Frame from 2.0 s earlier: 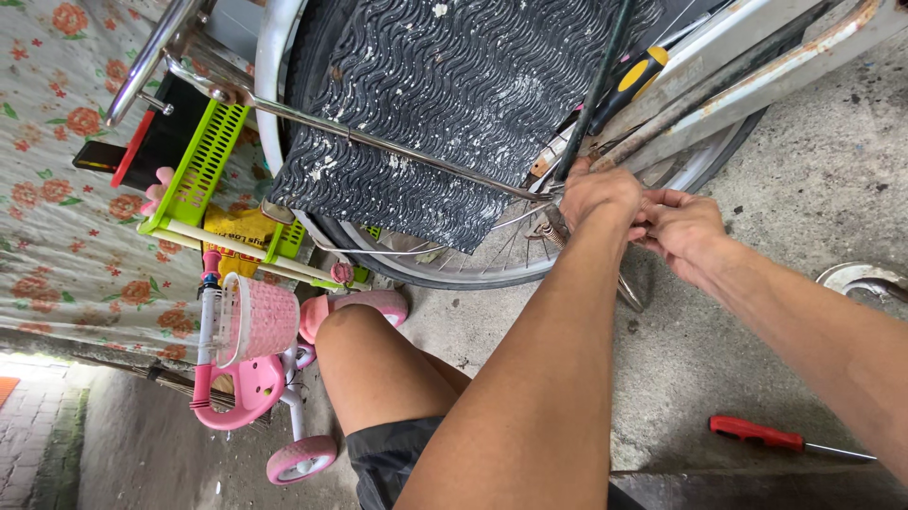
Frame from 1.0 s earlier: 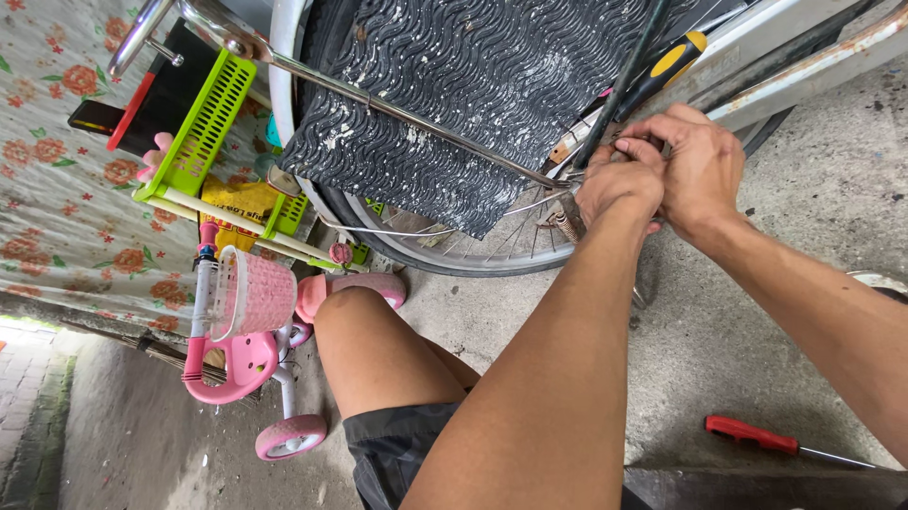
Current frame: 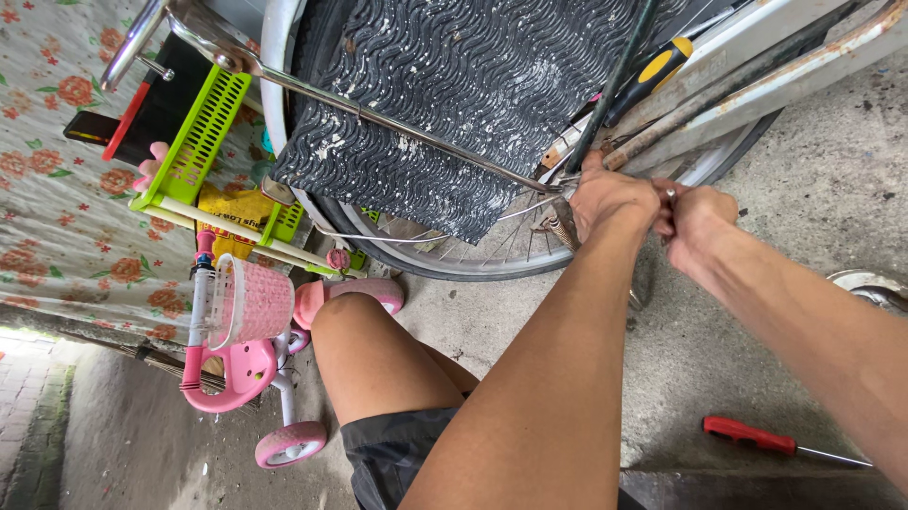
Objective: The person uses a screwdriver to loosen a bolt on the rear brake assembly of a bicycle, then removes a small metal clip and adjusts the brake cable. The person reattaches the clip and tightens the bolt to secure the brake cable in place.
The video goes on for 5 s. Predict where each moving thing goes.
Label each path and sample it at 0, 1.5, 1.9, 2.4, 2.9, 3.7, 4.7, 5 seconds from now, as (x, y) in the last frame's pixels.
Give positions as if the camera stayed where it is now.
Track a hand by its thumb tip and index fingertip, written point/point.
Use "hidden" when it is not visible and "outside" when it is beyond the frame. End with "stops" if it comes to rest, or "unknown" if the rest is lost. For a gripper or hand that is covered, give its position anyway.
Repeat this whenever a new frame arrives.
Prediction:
left hand: (646, 189)/(592, 148) (664, 186)/(607, 181) (653, 188)/(597, 181) (659, 191)/(602, 178) (662, 194)/(603, 183) (648, 194)/(602, 181) (645, 178)/(591, 154) (636, 173)/(591, 150)
right hand: (688, 196)/(658, 187) (661, 192)/(662, 186) (665, 195)/(665, 197) (666, 187)/(665, 185) (658, 193)/(651, 197) (660, 188)/(654, 186) (646, 174)/(635, 169) (652, 174)/(637, 167)

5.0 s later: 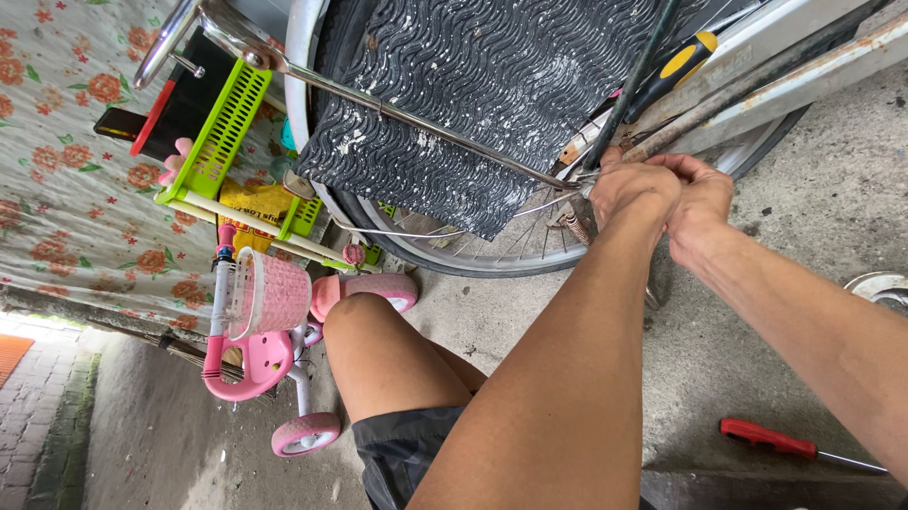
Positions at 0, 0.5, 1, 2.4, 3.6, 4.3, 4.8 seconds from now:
left hand: (655, 172)/(608, 147) (654, 170)/(609, 149) (649, 168)/(606, 150) (652, 166)/(613, 161) (658, 165)/(616, 167) (660, 168)/(622, 165) (657, 173)/(623, 166)
right hand: (670, 172)/(656, 165) (655, 183)/(655, 179) (647, 178)/(654, 180) (630, 188)/(648, 183) (629, 196)/(647, 186) (624, 189)/(651, 180) (696, 187)/(695, 204)

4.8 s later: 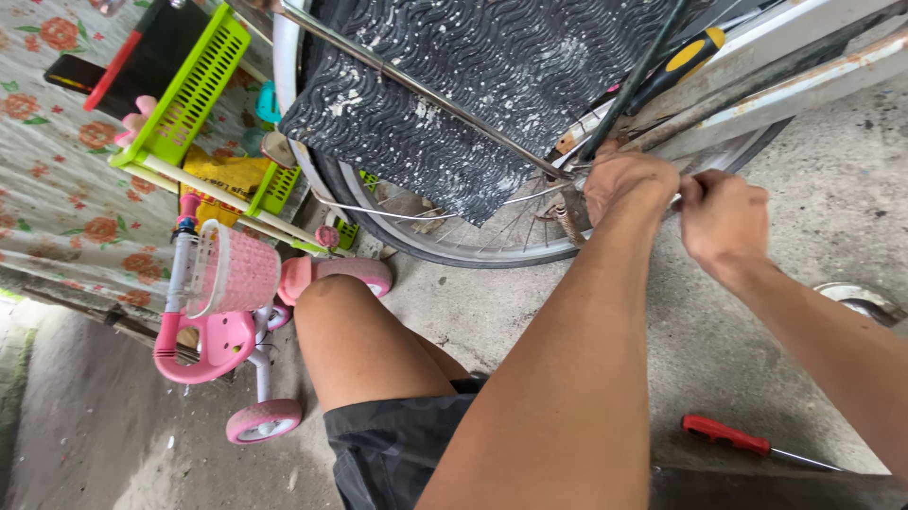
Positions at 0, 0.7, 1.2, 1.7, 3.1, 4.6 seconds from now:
red-handled screwdriver: (758, 445) (758, 445) (758, 445) (758, 445) (722, 397) (713, 337)
left hand: (651, 161)/(616, 153) (636, 165)/(602, 130) (634, 171)/(588, 133) (634, 175)/(597, 137) (631, 173)/(592, 127) (630, 161)/(597, 126)
right hand: (686, 179)/(683, 196) (646, 293)/(641, 259) (641, 361)/(624, 353) (667, 393)/(653, 392) (714, 396)/(673, 392) (722, 327)/(740, 346)

